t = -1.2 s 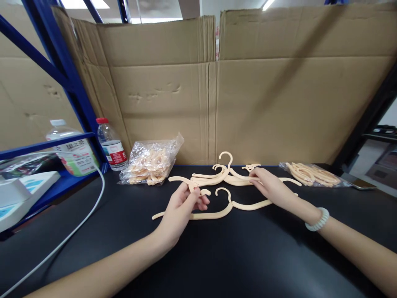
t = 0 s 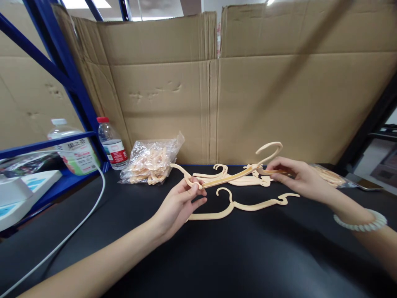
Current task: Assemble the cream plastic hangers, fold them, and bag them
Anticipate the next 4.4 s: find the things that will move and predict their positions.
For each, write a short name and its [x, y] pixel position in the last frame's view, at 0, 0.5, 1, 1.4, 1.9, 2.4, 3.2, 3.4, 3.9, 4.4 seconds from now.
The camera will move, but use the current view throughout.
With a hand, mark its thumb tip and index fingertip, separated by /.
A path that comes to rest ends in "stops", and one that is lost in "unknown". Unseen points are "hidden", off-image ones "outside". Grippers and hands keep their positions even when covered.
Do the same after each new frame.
cream plastic hanger: [256, 167] [255, 170] [251, 175] [242, 173] [238, 162] [238, 166] [234, 197] [235, 196] [237, 196] [239, 196]
cream hanger end piece: [187, 175] [188, 175] [185, 179] [182, 182] [178, 186] [176, 194] [178, 208] [182, 200] [185, 196] [184, 196]
left hand: [202, 183]/[198, 186] [203, 187]/[199, 188] [199, 193]/[193, 190] [195, 196]/[189, 192] [196, 190]/[190, 190] [237, 276]/[266, 280] [219, 240]/[231, 237] [219, 239]/[231, 235] [220, 239]/[231, 233] [230, 252]/[241, 252]
right hand: [269, 174]/[267, 173] [269, 175]/[267, 175] [266, 178]/[263, 178] [264, 180]/[260, 181] [263, 175]/[256, 176] [259, 184]/[258, 187] [262, 211]/[265, 211] [264, 209]/[264, 208] [265, 201]/[263, 199] [263, 174]/[254, 174]

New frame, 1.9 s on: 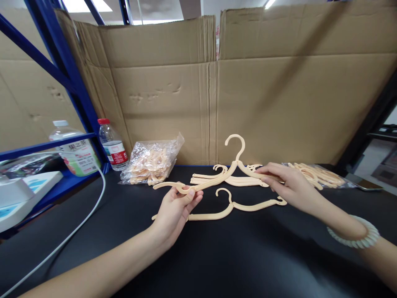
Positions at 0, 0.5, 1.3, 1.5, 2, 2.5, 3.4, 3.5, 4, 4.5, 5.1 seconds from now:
cream plastic hanger: [237, 163] [236, 167] [233, 197] [234, 197] [236, 196] stops
cream hanger end piece: [177, 186] [176, 195] [177, 208] [181, 201] [185, 196] stops
cream hanger end piece: hidden hidden [254, 170] [254, 170] [254, 170] [254, 170] [259, 168] [258, 168] [265, 165] [223, 196] [208, 205]
left hand: [195, 191]/[189, 191] [235, 275]/[265, 280] [218, 240]/[230, 237] [219, 240]/[230, 235] [220, 239]/[230, 233] [229, 252]/[240, 252] [230, 248]/[239, 256] [231, 248]/[240, 256] [230, 248]/[240, 256] [232, 223]/[229, 204] [227, 210]/[218, 214]
right hand: [262, 175]/[255, 177] [257, 185]/[257, 188] [261, 211]/[265, 212] [264, 210]/[264, 208] [264, 202]/[262, 199] [262, 175]/[254, 174] [259, 173]/[253, 176] [258, 174]/[254, 178] [267, 164]/[263, 165] [244, 193]/[246, 187] [253, 187]/[250, 184]

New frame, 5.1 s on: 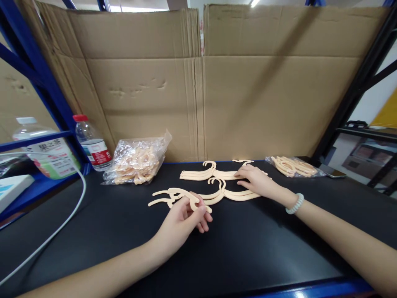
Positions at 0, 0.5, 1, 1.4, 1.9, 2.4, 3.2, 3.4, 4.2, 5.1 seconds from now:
cream plastic hanger: [214, 172] [213, 168] [235, 160] [235, 164] [236, 166] [232, 168] [220, 159] [220, 158] [224, 188] [224, 189]
cream hanger end piece: [192, 199] [184, 196] [170, 173] [172, 174] [174, 175] [173, 176] [161, 180] [162, 179] [169, 205] [172, 193]
left hand: [211, 203]/[204, 207] [207, 204]/[204, 205] [186, 178]/[180, 181] [188, 184]/[182, 184] [189, 185]/[182, 185] [187, 187]/[181, 186] [182, 183]/[174, 184] [180, 181]/[176, 181] [209, 235]/[218, 234] [209, 236]/[218, 231]
right hand: [239, 180]/[236, 179] [238, 175]/[238, 177] [250, 170]/[249, 170] [250, 171]/[248, 170] [249, 171]/[247, 170] [249, 171]/[246, 170] [244, 176]/[240, 176] [243, 175]/[241, 176] [253, 202]/[252, 202] [255, 200]/[251, 201]

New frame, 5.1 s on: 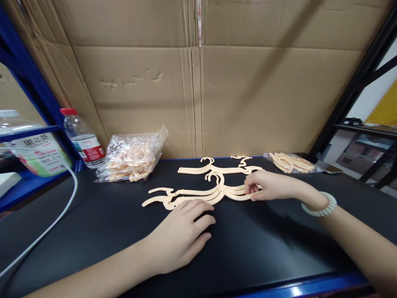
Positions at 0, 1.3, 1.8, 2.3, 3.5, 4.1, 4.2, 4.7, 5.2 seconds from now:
cream plastic hanger: [211, 167] [211, 167] [211, 167] [211, 167] [211, 167] [211, 167] [211, 167] [211, 166] [214, 148]
cream hanger end piece: [243, 161] [243, 161] [243, 161] [242, 162] [209, 191] [181, 193] [179, 193] [167, 186] [155, 173]
left hand: [206, 234]/[216, 228] [210, 241]/[215, 198] [208, 240]/[221, 207] [209, 235]/[220, 206] [216, 217]/[219, 202] [202, 196]/[199, 198] [200, 196]/[200, 197] [194, 188]/[191, 190] [182, 176]/[177, 176]
right hand: [253, 197]/[249, 197] [248, 172]/[240, 172] [242, 164]/[235, 164] [240, 168]/[236, 170] [222, 188]/[225, 183] [242, 174]/[236, 172] [240, 174]/[236, 173] [243, 173]/[240, 173] [248, 161]/[247, 161]

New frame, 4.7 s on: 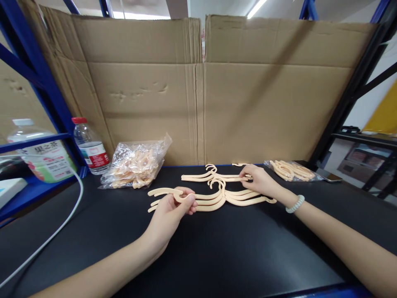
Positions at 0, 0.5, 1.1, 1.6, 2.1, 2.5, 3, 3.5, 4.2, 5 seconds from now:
cream plastic hanger: [214, 173] [217, 156] [232, 159] [230, 163] [229, 167] [224, 171] [217, 165] [221, 151] [226, 193] [222, 188]
cream hanger end piece: [175, 193] [164, 181] [166, 175] [170, 178] [171, 180] [168, 184] [163, 185] [166, 171] [165, 211] [172, 193]
left hand: [198, 195]/[195, 197] [187, 183]/[182, 183] [184, 179]/[177, 182] [185, 183]/[179, 185] [182, 188]/[178, 188] [182, 196]/[176, 193] [178, 193]/[173, 191] [186, 188]/[186, 192] [202, 220]/[205, 221] [196, 214]/[206, 212]
right hand: [245, 180]/[241, 180] [249, 168]/[249, 169] [253, 166]/[248, 167] [252, 168]/[247, 168] [253, 168]/[246, 168] [253, 169]/[244, 169] [252, 171]/[243, 172] [251, 170]/[248, 172] [267, 203]/[262, 206] [259, 181]/[259, 186]

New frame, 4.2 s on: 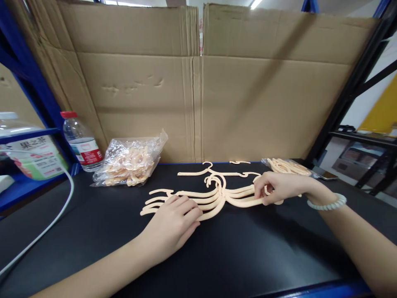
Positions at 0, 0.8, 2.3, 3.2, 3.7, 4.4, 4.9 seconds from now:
cream plastic hanger: [209, 169] [209, 169] [209, 169] [221, 155] [239, 159] [239, 163] [231, 175]
cream hanger end piece: [160, 210] [168, 191] [168, 191] hidden hidden hidden hidden
cream hanger end piece: [239, 162] [239, 162] [179, 201] [155, 184] [159, 176] [161, 177] [161, 181]
left hand: [198, 219]/[201, 220] [192, 213]/[202, 211] [198, 201]/[198, 212] [178, 182]/[178, 180] [178, 179]/[172, 184] [183, 183]/[175, 187] [178, 192]/[170, 191]
right hand: [264, 202]/[259, 205] [256, 179]/[256, 184] [193, 206]/[195, 208] [239, 164]/[234, 157] [252, 170]/[247, 168] [255, 170]/[248, 169] [254, 174]/[246, 174]

